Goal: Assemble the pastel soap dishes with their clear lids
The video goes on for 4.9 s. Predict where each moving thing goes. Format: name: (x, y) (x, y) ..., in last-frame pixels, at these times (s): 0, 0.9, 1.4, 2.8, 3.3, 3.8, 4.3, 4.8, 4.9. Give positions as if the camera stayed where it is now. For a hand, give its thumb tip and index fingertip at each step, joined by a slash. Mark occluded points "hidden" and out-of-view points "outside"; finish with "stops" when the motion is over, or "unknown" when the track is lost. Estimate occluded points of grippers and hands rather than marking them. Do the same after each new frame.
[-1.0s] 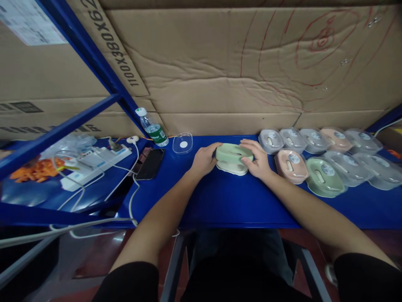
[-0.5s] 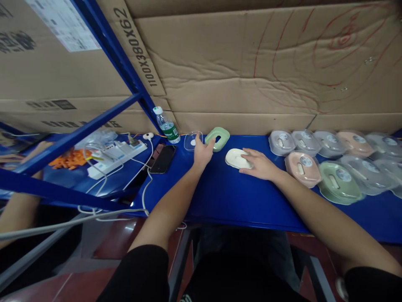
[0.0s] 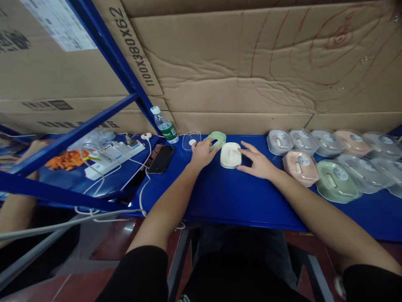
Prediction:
cream soap dish tray: (231, 155) (229, 148) (232, 143) (226, 142) stops
clear soap dish lid: (280, 139) (280, 139) (280, 139) (280, 139) (268, 139) (245, 145) (250, 144) stops
gray soap dish shell: (280, 145) (280, 145) (280, 145) (280, 145) (266, 145) (244, 150) (250, 148) stops
left hand: (218, 147)/(215, 140) (225, 161)/(216, 143) (226, 155)/(217, 144) unknown
right hand: (237, 168)/(236, 151) (238, 166)/(234, 163) (233, 167)/(233, 151) (246, 156)/(250, 140) (253, 153)/(259, 137) (244, 159)/(243, 144) (249, 155)/(249, 142) (250, 152)/(251, 140) (251, 151)/(252, 139)

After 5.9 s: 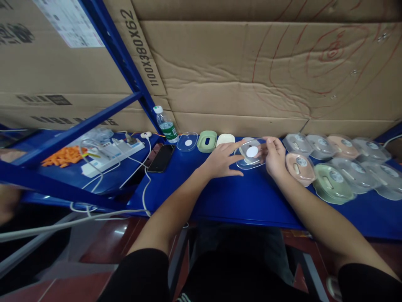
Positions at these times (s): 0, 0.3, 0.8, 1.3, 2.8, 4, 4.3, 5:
clear soap dish lid: (251, 153) (213, 126) (187, 139) stops
gray soap dish shell: (249, 148) (251, 151) (249, 150) (249, 140) (206, 138) stops
cream soap dish tray: hidden hidden hidden (247, 159) (246, 150) (245, 143) (236, 139) (225, 141)
left hand: (243, 171)/(242, 160) (215, 143)/(207, 141) (192, 146)/(187, 146) (213, 143)/(209, 135) (206, 150)/(208, 147) (242, 164)/(241, 154) (236, 158)/(235, 159) (223, 152)/(226, 150)
right hand: (267, 138)/(261, 139) (256, 146)/(259, 136) (246, 158)/(250, 148) (245, 154)/(249, 143) (241, 159)/(243, 150) (257, 144)/(245, 138) (242, 152)/(237, 142) (232, 170)/(228, 159)

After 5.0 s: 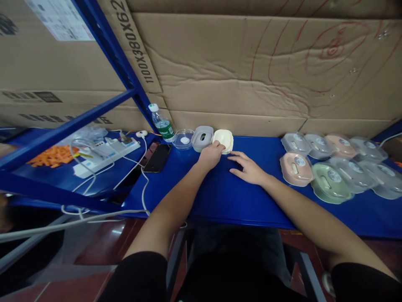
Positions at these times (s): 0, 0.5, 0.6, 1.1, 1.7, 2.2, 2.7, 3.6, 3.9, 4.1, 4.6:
clear soap dish lid: (298, 164) (298, 164) (298, 164) (298, 164) (298, 164) (298, 164) (278, 159) (244, 151) (252, 149) (252, 151) (170, 109)
pink soap dish shell: (296, 169) (296, 169) (296, 169) (296, 169) (296, 169) (296, 169) (296, 169) (241, 162) stops
left hand: (221, 151)/(224, 150) (223, 153)/(226, 149) (223, 154)/(227, 149) (229, 157)/(228, 148) (230, 155)/(217, 139) (228, 160)/(217, 146) (228, 162)/(218, 145) (236, 161)/(233, 145) (239, 159)/(239, 144) (238, 164)/(240, 156) (182, 129)/(179, 129)
right hand: (230, 170)/(225, 158) (233, 165)/(230, 156) (233, 164)/(233, 153) (231, 165)/(234, 149) (230, 163)/(231, 147) (231, 165)/(232, 147) (265, 158)/(275, 151) (248, 160)/(248, 144) (267, 140)/(263, 140) (270, 136)/(263, 141) (255, 149)/(254, 143)

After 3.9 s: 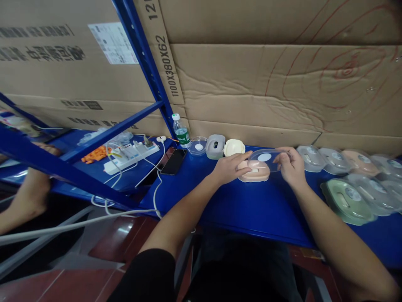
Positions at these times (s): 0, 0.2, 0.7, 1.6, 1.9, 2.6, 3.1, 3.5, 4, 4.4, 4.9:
clear soap dish lid: (264, 159) (265, 162) (191, 120) (196, 143) (201, 145) (196, 145) stops
pink soap dish shell: (254, 171) (255, 172) (255, 172) (254, 172) (253, 172) (254, 168) (247, 154) (220, 134) (213, 134) (212, 135) (211, 139)
cream soap dish tray: hidden hidden hidden hidden hidden hidden (255, 166) (258, 164) (248, 153) (238, 149) (234, 148)
left hand: (251, 169)/(251, 154) (250, 173)/(252, 165) (199, 137)/(196, 137) (200, 143)/(194, 142) (207, 140)/(204, 137) (250, 179)/(250, 160) (241, 158)/(239, 155) (200, 132)/(216, 140) (201, 134)/(199, 133) (205, 135)/(198, 131) (214, 141)/(202, 133)
right hand: (280, 152)/(275, 152) (283, 149)/(276, 152) (266, 159)/(266, 153) (261, 166)/(259, 161) (255, 182)/(253, 163) (254, 175)/(256, 157) (259, 166)/(264, 148) (272, 154)/(272, 164) (256, 153)/(258, 146) (240, 158)/(246, 144) (236, 163)/(238, 153)

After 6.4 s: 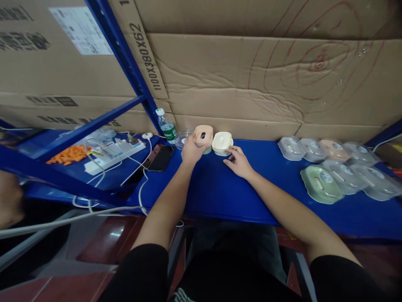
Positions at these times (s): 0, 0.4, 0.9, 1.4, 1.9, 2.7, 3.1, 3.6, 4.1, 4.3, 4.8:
clear soap dish lid: (292, 146) (297, 147) (260, 147) (254, 143) (249, 156) (186, 137) stops
gray soap dish shell: (291, 151) (297, 153) (259, 152) (246, 161) (246, 161) (246, 161) (246, 161) (246, 162) (243, 162) (241, 163) (236, 152)
left hand: (209, 146)/(197, 135) (208, 147)/(194, 133) (206, 139)/(192, 129) (228, 155)/(225, 140) (235, 164)/(234, 159) (190, 141)/(188, 139) (189, 143)/(190, 140) (188, 137)/(185, 132) (236, 169)/(234, 149) (237, 174)/(235, 149) (232, 160)/(227, 140)
right hand: (224, 161)/(224, 151) (267, 140)/(273, 131) (257, 154)/(264, 142) (250, 150)/(250, 142) (262, 137)/(244, 153) (254, 146)/(254, 146) (251, 150)/(251, 147) (247, 159)/(249, 154) (249, 155)/(248, 157) (246, 154)/(245, 156) (242, 161)/(239, 148)

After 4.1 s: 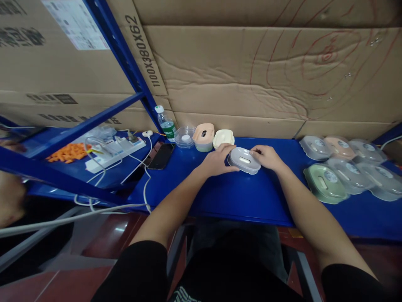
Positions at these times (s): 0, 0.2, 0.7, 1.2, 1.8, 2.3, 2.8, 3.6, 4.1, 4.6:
gray soap dish shell: (244, 160) (242, 162) (237, 150) (236, 145) (233, 144) (266, 131) (259, 135) (247, 151) (202, 126) (203, 131)
cream soap dish tray: hidden hidden hidden (236, 150) (233, 149) (237, 143) (224, 140) (223, 137) stops
left hand: (237, 168)/(235, 147) (237, 173)/(236, 147) (233, 159)/(227, 138) (219, 147)/(222, 140) (218, 147)/(218, 134) (222, 150)/(223, 150) (227, 147)/(233, 151) (235, 169)/(241, 154) (205, 138)/(200, 136) (206, 140)/(200, 133)
right hand: (251, 153)/(249, 155) (247, 152)/(246, 155) (243, 159)/(240, 146) (247, 148)/(242, 145) (246, 147)/(246, 146) (290, 134)/(270, 129) (281, 133)/(258, 131) (266, 134)/(254, 143) (254, 139)/(254, 143) (273, 151)/(285, 141)

